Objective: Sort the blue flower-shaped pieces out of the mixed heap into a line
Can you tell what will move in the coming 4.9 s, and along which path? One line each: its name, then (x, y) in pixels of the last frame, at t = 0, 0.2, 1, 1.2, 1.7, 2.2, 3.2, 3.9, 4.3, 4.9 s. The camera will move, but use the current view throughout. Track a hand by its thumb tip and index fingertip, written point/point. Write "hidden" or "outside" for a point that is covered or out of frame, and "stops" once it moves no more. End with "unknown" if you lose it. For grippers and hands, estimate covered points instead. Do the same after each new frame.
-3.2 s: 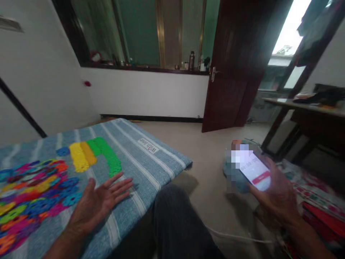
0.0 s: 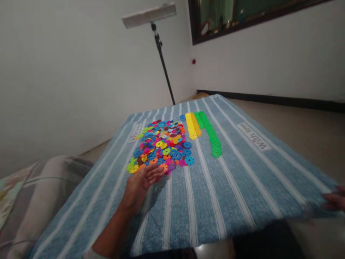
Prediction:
left hand: (148, 166)/(158, 167) (153, 168)/(151, 162) (145, 162)/(141, 160) (146, 163)/(142, 160) (146, 163)/(142, 159) (155, 164)/(150, 158) (164, 155)/(161, 160) (158, 148)/(159, 149) (159, 143)/(162, 145) (189, 159)/(193, 166)

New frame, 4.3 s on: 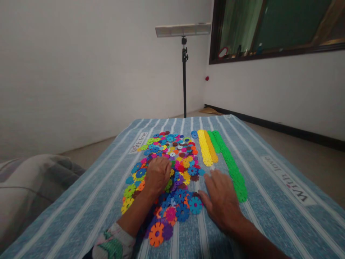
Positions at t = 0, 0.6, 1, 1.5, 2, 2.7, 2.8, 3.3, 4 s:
green flower-shaped piece: hidden (216, 201) (218, 206) (219, 208) (220, 212) (221, 214) stops
left hand: (171, 164)/(173, 166) (212, 199)/(214, 209) (214, 203)/(216, 213) (214, 207)/(216, 217) (216, 211)/(217, 221) (218, 212)/(219, 222) (218, 212)/(219, 222) (218, 212)/(219, 221) (218, 214)/(219, 224)
right hand: (202, 191)/(204, 179) (235, 189)/(238, 173) (234, 183)/(238, 173) (233, 180)/(238, 171) (232, 175)/(237, 167) (231, 174)/(239, 165) (233, 179)/(242, 167) (240, 189)/(246, 175) (233, 171)/(240, 160)

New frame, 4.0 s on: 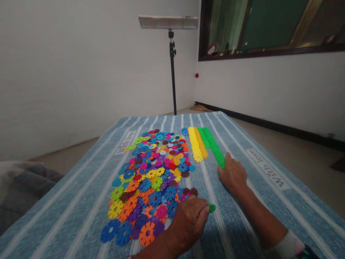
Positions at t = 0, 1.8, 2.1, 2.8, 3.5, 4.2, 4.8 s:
green flower-shaped piece: (211, 208) (239, 190) hidden hidden hidden hidden hidden
left hand: (208, 208)/(208, 218) (190, 192)/(187, 184) (189, 192)/(186, 186) (175, 184)/(176, 183) (164, 184)/(161, 184) (159, 191)/(163, 188) (164, 178)/(162, 172)
right hand: (221, 166)/(227, 155) (244, 187)/(237, 185) unknown

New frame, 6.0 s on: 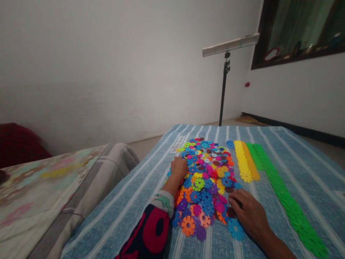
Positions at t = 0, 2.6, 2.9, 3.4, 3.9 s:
left hand: (185, 163)/(185, 165) (261, 192)/(257, 190) (204, 157)/(203, 155) (199, 155)/(200, 155) (201, 154)/(200, 154)

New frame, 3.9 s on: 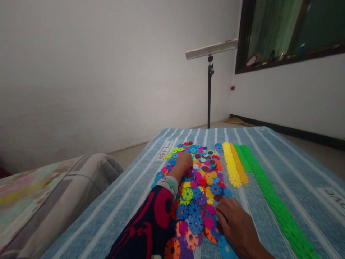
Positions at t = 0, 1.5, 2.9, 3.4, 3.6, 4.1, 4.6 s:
green flower-shaped piece: hidden (204, 148) (204, 148) (201, 154) (200, 155) (198, 159) (199, 190)
left hand: (190, 160)/(189, 160) (204, 151)/(202, 151) (193, 151)/(194, 148) unknown

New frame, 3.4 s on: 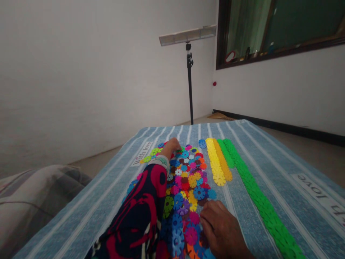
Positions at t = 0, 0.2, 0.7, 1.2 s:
green flower-shaped piece: (180, 157) (180, 159) (179, 163) (181, 200)

